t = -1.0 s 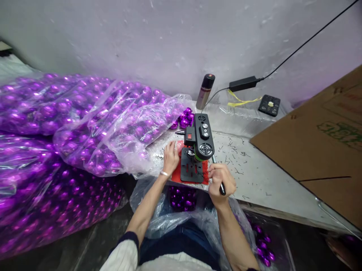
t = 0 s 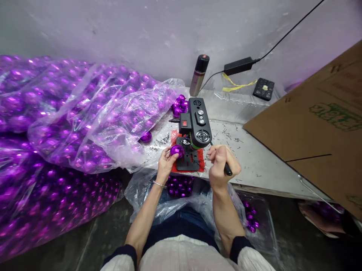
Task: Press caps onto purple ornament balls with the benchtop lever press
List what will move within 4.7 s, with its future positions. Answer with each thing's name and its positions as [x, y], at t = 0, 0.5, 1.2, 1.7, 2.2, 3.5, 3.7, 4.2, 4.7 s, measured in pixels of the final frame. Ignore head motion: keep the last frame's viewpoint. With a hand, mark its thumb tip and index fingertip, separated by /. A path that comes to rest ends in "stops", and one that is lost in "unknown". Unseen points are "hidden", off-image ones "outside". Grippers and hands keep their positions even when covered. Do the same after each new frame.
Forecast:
black press lever handle: [227, 169] [224, 169] [216, 176] [210, 177] [208, 174] [223, 167] [224, 167] [223, 169] [215, 175]
purple ornament ball: [176, 152] [185, 153] [187, 154] [187, 154] [188, 153] hidden hidden hidden hidden
purple ornament ball: [146, 137] [146, 137] [146, 137] [146, 137] [146, 137] [167, 146] [176, 151] [188, 154] [189, 154]
left hand: [176, 153]/[172, 148] [190, 158]/[183, 147] [192, 159]/[187, 147] [192, 159]/[187, 148] [192, 158]/[187, 146] [165, 142]/[166, 142] [177, 149]/[176, 146] [191, 159]/[185, 146] [193, 160]/[187, 146]
right hand: [218, 150]/[209, 162] [217, 152]/[207, 162] [209, 162]/[202, 167] [207, 167]/[200, 168] [207, 165]/[199, 168] [215, 152]/[208, 164] [216, 150]/[209, 163] [215, 153]/[208, 164] [209, 162]/[202, 167]

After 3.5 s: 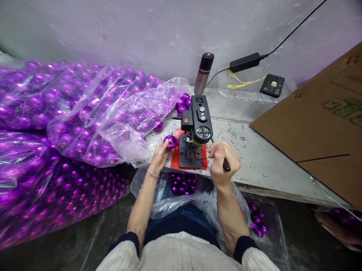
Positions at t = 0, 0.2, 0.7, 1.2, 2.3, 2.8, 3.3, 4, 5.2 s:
black press lever handle: [225, 164] [226, 163] [225, 166] [217, 171] [221, 169] [218, 170] [218, 162] stops
purple ornament ball: [170, 142] [179, 148] [191, 151] [191, 151] [194, 161] [190, 159] [190, 159] [190, 164] hidden
purple ornament ball: [158, 126] [158, 126] [158, 126] [158, 126] [158, 126] [162, 128] [165, 150] [175, 151] [194, 149]
left hand: [169, 140]/[170, 140] [180, 147]/[179, 143] [195, 156]/[189, 144] [196, 158]/[190, 144] [196, 176]/[188, 153] [168, 129]/[159, 124] [153, 143]/[167, 148] [169, 149]/[172, 150] [198, 158]/[191, 146]
right hand: [216, 148]/[209, 160] [217, 146]/[210, 158] [216, 149]/[209, 160] [211, 158]/[203, 164] [215, 153]/[207, 162] [213, 155]/[205, 163] [202, 161]/[217, 150] [184, 169]/[194, 158] [213, 174]/[225, 163]

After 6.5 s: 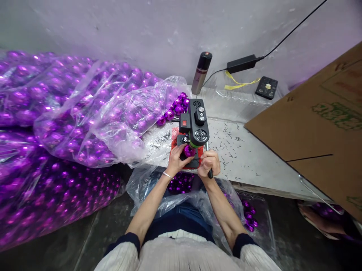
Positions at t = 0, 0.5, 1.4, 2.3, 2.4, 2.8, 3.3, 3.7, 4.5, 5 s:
black press lever handle: [210, 172] [220, 164] [215, 170] [220, 167] [219, 167] [219, 169] [215, 171] [211, 173] [222, 167] [216, 170]
purple ornament ball: [161, 121] [161, 121] [164, 127] [184, 149] [184, 149] [187, 151] [189, 152] [188, 152] [189, 160] hidden
left hand: [194, 158]/[188, 145] [194, 170]/[186, 152] [161, 123]/[164, 124] [187, 153]/[181, 143] [189, 155]/[183, 144] [190, 157]/[186, 144] [193, 157]/[187, 145] [193, 157]/[187, 145] [194, 170]/[188, 153] [148, 140]/[143, 130]
right hand: [205, 162]/[200, 164] [214, 150]/[206, 159] [210, 154]/[203, 162] [212, 150]/[205, 159] [212, 151]/[205, 160] [212, 152]/[205, 160] [208, 157]/[202, 162] [207, 162]/[200, 164] [214, 150]/[206, 160] [210, 154]/[204, 163]

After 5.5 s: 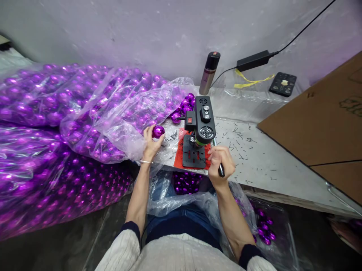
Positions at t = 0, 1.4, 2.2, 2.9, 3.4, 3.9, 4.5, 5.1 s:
black press lever handle: [221, 169] [223, 157] [223, 157] [223, 157] [223, 157] [223, 157] [223, 158] [216, 166]
purple ornament ball: [158, 132] [183, 159] [266, 234] hidden hidden hidden hidden hidden
purple ornament ball: hidden [157, 145] [156, 141] [170, 148] [178, 155] [189, 151] [194, 151] [195, 152]
left hand: [163, 134]/[155, 125] [177, 155]/[183, 156] [161, 150]/[155, 135] [166, 144]/[171, 145] [175, 153]/[176, 146] [194, 158]/[187, 144] [200, 158]/[195, 146] [200, 160]/[195, 148]
right hand: [215, 153]/[208, 161] [206, 164]/[226, 151] [266, 221]/[270, 225] unknown

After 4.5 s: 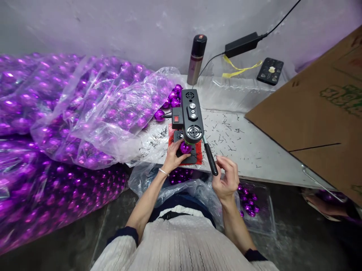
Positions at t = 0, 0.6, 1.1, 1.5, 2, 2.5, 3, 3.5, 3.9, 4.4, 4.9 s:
black press lever handle: [211, 160] [205, 169] [197, 167] [210, 170] [209, 173] [208, 173] [210, 173] [210, 172] [207, 172] [204, 171] [211, 172]
purple ornament ball: [186, 148] [187, 148] [186, 148] [187, 147] [184, 176] hidden hidden hidden hidden hidden hidden
purple ornament ball: [159, 116] [159, 116] [159, 116] [159, 116] [159, 116] [158, 113] [171, 146] [184, 148] [186, 149] [185, 148] [184, 151]
left hand: [191, 154]/[186, 142] [192, 156]/[187, 144] [193, 156]/[187, 144] [192, 155]/[186, 142] [190, 185]/[185, 163] [166, 119]/[166, 109] [174, 146]/[170, 141] [190, 153]/[182, 141] [191, 154]/[185, 141] stops
right hand: [217, 167]/[217, 158] [202, 161]/[197, 164] [199, 164]/[194, 165] [207, 153]/[201, 164] [206, 154]/[200, 163] [204, 154]/[200, 165] [206, 151]/[201, 162] [205, 154]/[199, 162] [203, 157]/[197, 164] [203, 163]/[197, 164] [208, 154]/[200, 162]

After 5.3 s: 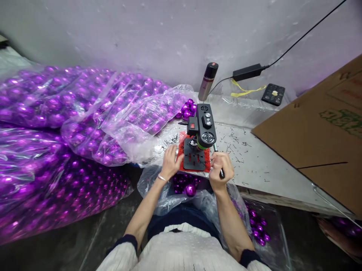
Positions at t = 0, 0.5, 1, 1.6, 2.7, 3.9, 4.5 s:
purple ornament ball: hidden [155, 127] [165, 137] [191, 152] [197, 152] [195, 188] hidden
left hand: [182, 157]/[178, 146] [161, 135]/[156, 125] [165, 134]/[168, 135] [194, 155]/[187, 147] [200, 160]/[194, 149] [184, 165]/[177, 150] [151, 147]/[153, 150]

